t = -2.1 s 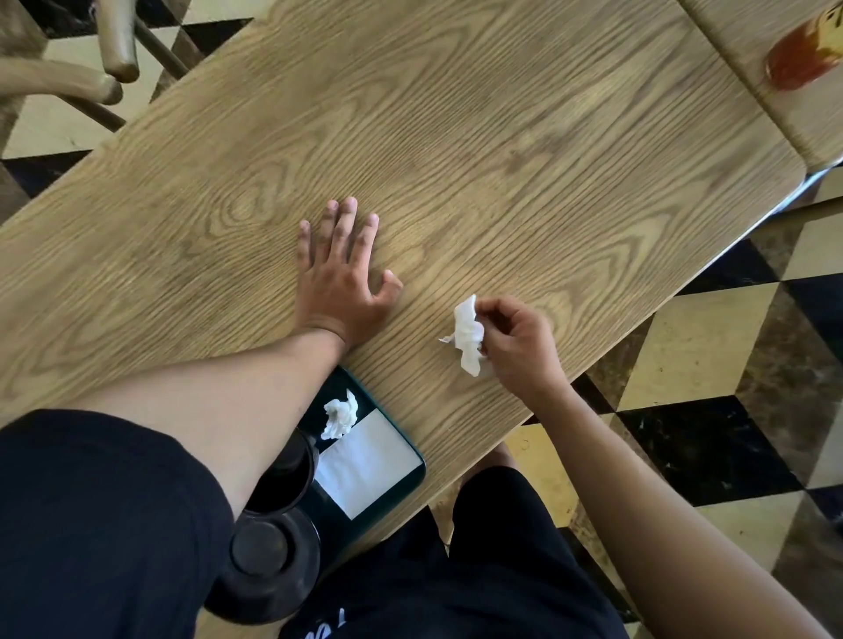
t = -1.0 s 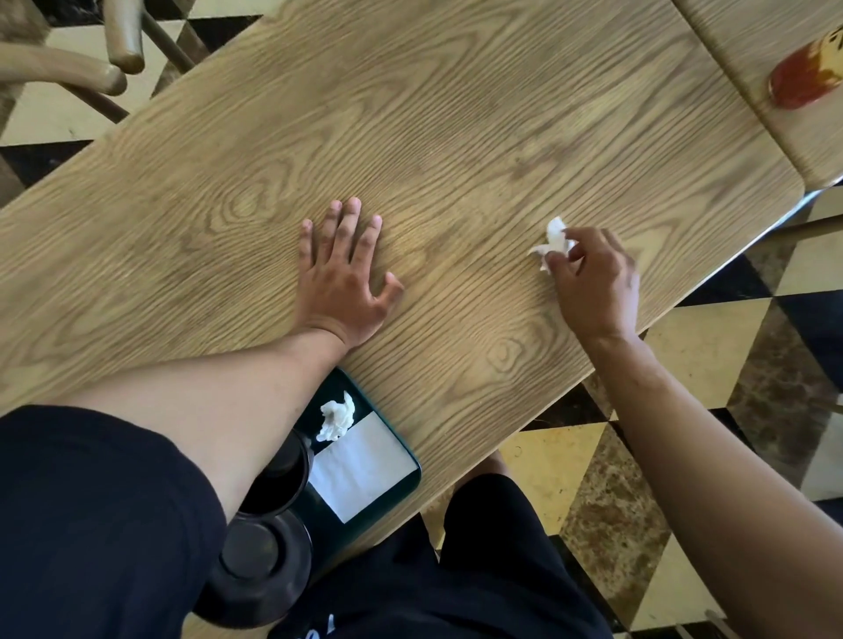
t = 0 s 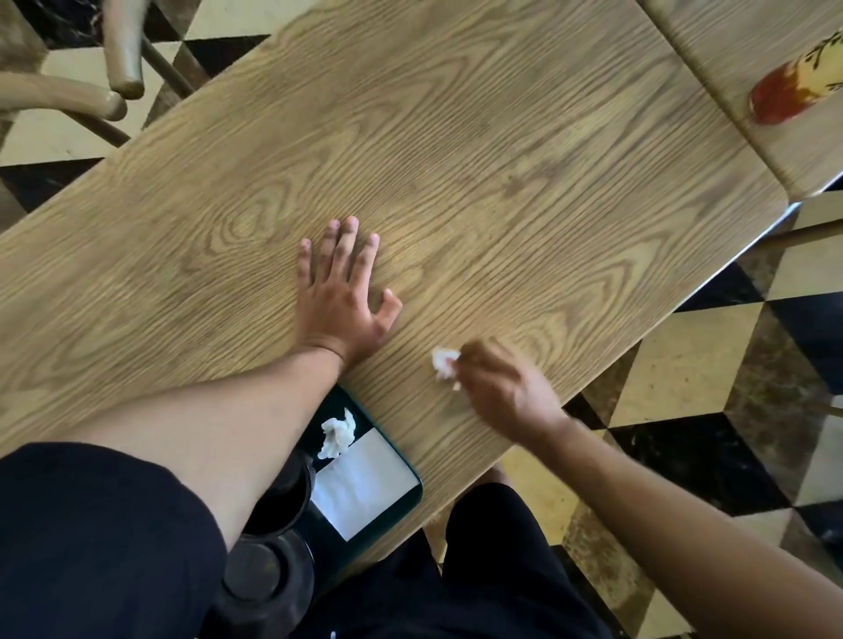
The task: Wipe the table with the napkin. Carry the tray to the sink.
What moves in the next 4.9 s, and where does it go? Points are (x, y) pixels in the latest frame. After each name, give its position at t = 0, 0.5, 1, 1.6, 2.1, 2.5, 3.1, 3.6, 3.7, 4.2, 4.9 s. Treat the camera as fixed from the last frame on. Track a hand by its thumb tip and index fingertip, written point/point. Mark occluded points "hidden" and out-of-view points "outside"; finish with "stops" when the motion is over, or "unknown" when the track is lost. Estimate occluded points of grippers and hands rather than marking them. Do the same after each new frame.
crumpled white napkin: (447, 364) (430, 417) (488, 364) (478, 398) (538, 328) (425, 404) (303, 417) (308, 422) stops
left hand: (383, 289)/(364, 234) (383, 289)/(364, 235) (383, 288)/(364, 234) (385, 288)/(366, 235) (380, 287)/(365, 236) (337, 298)/(343, 254) (226, 378)/(220, 333) (169, 416)/(167, 376) (145, 437)/(137, 400) outside outside
right hand: (480, 355)/(474, 355) (448, 423)/(444, 422) (493, 398)/(491, 402) (483, 429)/(484, 426) (536, 342)/(541, 332) (433, 409)/(434, 398) (335, 404)/(320, 399) (381, 410)/(375, 401) (391, 423)/(386, 414) (469, 518)/(474, 523) (438, 444)/(438, 453)

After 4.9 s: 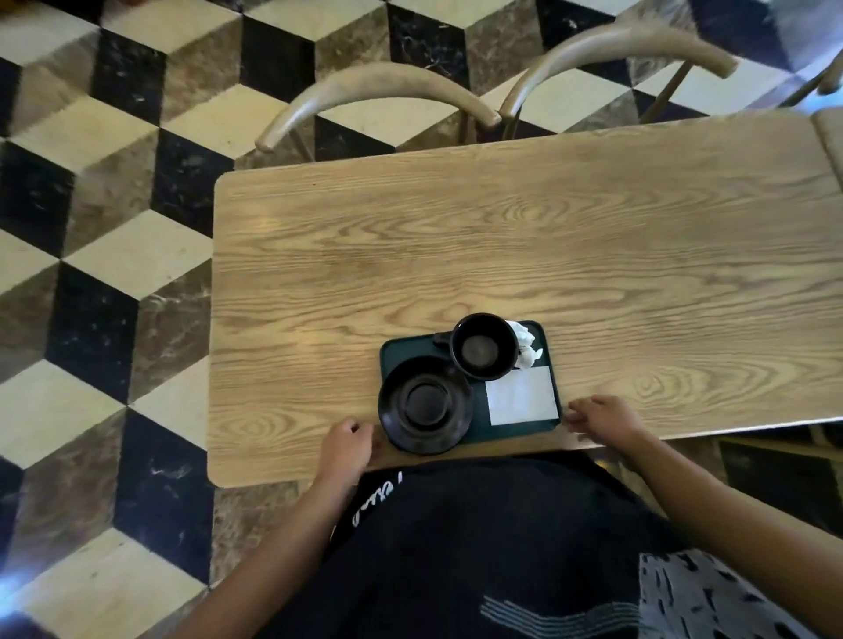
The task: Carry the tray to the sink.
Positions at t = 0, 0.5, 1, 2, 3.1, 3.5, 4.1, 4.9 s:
crumpled white napkin: (522, 335) (522, 335) (520, 334) (389, 365) (90, 485) (6, 434) (1, 319) (8, 175)
dark green tray with dishes: (469, 385) (469, 384) (468, 388) (366, 435) (114, 553) (30, 505) (2, 389) outside
left hand: (365, 425)/(372, 438) (377, 392)/(388, 393) (376, 394)/(389, 394) (277, 490)/(295, 485) outside outside outside outside
right hand: (576, 407)/(569, 415) (553, 368)/(540, 381) (554, 367)/(536, 373) (438, 371)/(427, 385) (169, 454)/(170, 454) (103, 415)/(106, 414) (86, 327)/(91, 325) (73, 207)/(66, 214)

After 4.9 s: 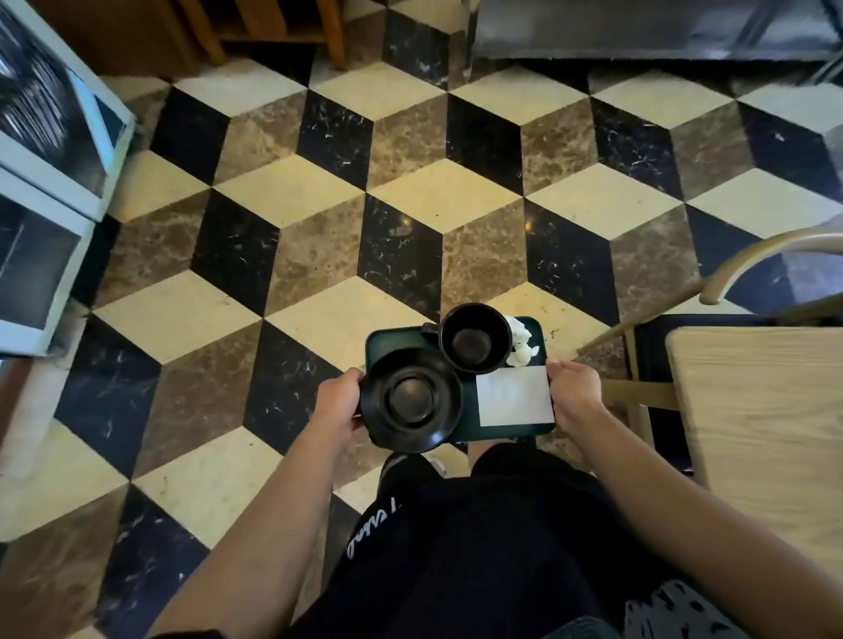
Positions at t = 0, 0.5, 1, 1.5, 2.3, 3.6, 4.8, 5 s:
crumpled white napkin: (519, 331) (537, 204) (563, 118) (576, 15) outside outside outside outside
dark green tray with dishes: (460, 381) (483, 247) (511, 154) (520, 43) outside outside outside outside
left hand: (363, 376)/(365, 382) (394, 245)/(399, 248) (430, 143)/(437, 149) (449, 29)/(449, 30) outside outside outside outside
right hand: (550, 361)/(535, 366) (563, 235)/(551, 241) (587, 142)/(571, 152) (592, 47)/(576, 51) outside outside outside outside

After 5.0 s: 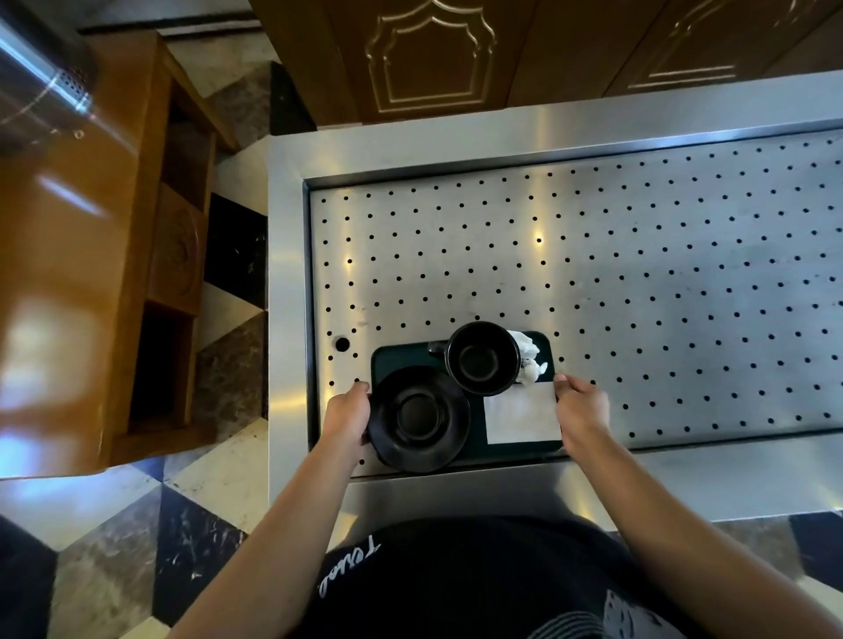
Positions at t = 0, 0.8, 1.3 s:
left hand: (363, 385)/(374, 397) (364, 394)/(378, 405) (364, 399)/(378, 420)
right hand: (560, 376)/(548, 378) (562, 388)/(549, 401) (565, 399)/(563, 419)

